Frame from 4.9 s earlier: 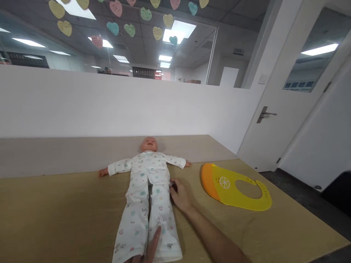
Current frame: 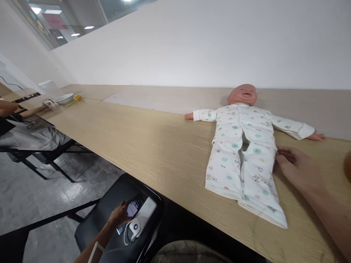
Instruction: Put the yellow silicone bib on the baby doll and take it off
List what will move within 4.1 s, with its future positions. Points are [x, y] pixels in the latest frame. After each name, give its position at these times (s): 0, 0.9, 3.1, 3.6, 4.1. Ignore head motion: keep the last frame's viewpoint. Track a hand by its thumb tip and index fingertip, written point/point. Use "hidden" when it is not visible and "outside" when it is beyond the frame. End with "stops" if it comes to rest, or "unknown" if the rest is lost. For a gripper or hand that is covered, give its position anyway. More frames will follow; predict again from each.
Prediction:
yellow silicone bib: [349, 167] [349, 167] [349, 167] [349, 167] outside
right hand: [277, 154]/[272, 148] [277, 154]/[271, 149] [280, 162]/[274, 155] outside unknown

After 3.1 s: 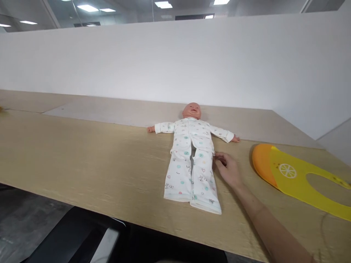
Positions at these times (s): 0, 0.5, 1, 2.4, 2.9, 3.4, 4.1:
yellow silicone bib: [288, 173] [288, 173] [288, 172] [251, 226] [202, 136] [193, 128] [190, 134]
right hand: [218, 161]/[215, 156] [345, 217]/[336, 206] outside outside/[345, 191] [259, 94]/[248, 88] [216, 103]/[210, 98] [203, 113]/[202, 109]

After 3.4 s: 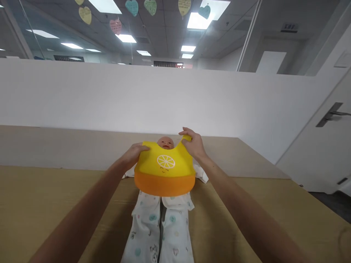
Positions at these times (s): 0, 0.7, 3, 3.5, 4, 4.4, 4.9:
yellow silicone bib: [165, 167] [165, 170] [171, 178] stops
baby doll in white pajamas: [163, 201] [163, 201] [170, 211] [172, 211] [172, 212] stops
left hand: [152, 149]/[154, 147] [154, 152]/[158, 153] [158, 155]/[161, 149] [156, 154]/[150, 142] [156, 153]/[152, 141] [155, 151]/[154, 145] [155, 148]/[154, 147]
right hand: [184, 141]/[179, 135] [176, 148]/[176, 142] unknown

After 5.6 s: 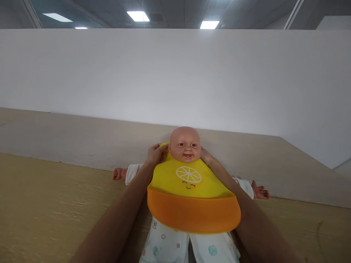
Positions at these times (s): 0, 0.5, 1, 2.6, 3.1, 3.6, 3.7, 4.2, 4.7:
left hand: [170, 146]/[165, 148] [170, 147]/[166, 144] [171, 147]/[167, 145] [171, 151]/[172, 148] [171, 149]/[173, 147] [170, 149]/[168, 154] [170, 151]/[170, 155] [171, 153]/[164, 158] [167, 150]/[163, 151]

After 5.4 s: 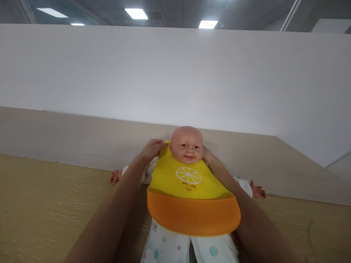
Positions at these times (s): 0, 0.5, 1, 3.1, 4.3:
yellow silicone bib: [190, 187] [185, 188] [183, 187] [182, 182] [180, 171]
baby doll in white pajamas: [190, 237] [187, 239] [184, 237] [180, 224] [180, 224]
left hand: [170, 146]/[168, 150] [169, 147]/[173, 147] [166, 147]/[167, 145] [168, 152]/[170, 155] [166, 156]/[164, 155]
right hand: [189, 145]/[184, 150] [195, 148]/[190, 144] [194, 149]/[189, 144] unknown

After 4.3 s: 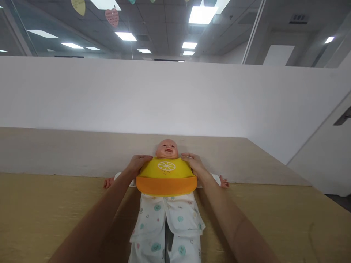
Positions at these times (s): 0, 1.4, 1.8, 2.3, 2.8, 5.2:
left hand: [155, 159]/[153, 159] [134, 215]/[137, 196] [135, 234]/[141, 214] [135, 229]/[140, 222] [137, 229]/[139, 214] unknown
right hand: [181, 159]/[182, 155] [202, 211]/[198, 194] [200, 230]/[192, 205] [203, 227]/[196, 204] [200, 230]/[193, 206] [198, 231]/[193, 209]

